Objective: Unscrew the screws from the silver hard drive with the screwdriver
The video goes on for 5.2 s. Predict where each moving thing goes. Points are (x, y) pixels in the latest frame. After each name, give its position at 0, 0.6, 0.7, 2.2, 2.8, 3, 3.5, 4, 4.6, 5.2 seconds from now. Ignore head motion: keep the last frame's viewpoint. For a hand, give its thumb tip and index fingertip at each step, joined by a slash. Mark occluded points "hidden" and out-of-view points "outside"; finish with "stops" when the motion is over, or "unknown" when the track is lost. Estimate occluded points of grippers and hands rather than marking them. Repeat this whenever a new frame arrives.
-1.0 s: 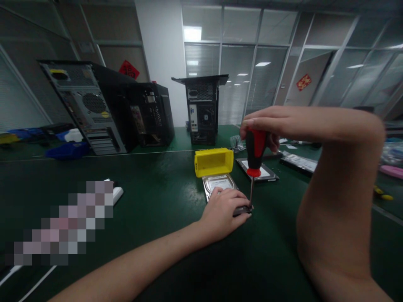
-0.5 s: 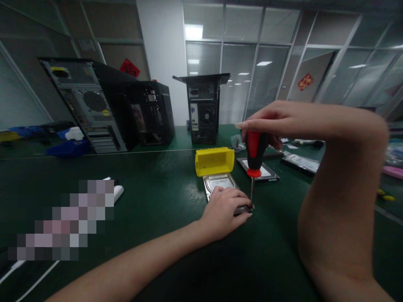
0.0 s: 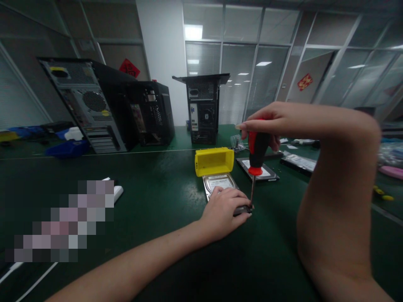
right hand: (242, 132)/(244, 140) (240, 134)/(240, 139) (240, 140)/(238, 139) (241, 133)/(244, 143) (245, 132)/(237, 139) (246, 137)/(238, 140) (241, 137)/(245, 144) (241, 130)/(243, 140) (244, 123)/(251, 142) (244, 124)/(246, 139)

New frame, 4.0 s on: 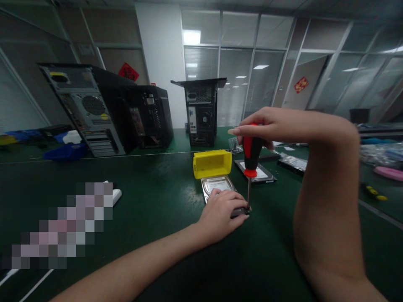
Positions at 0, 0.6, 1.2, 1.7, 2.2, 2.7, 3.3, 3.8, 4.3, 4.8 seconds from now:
right hand: (235, 135)/(238, 143) (238, 129)/(246, 145) (238, 129)/(241, 143) (237, 116)/(242, 142) (240, 133)/(239, 136) (240, 139)/(242, 143) (238, 137)/(239, 140) (238, 140)/(241, 145) (243, 140)/(239, 143) (242, 140)/(244, 146)

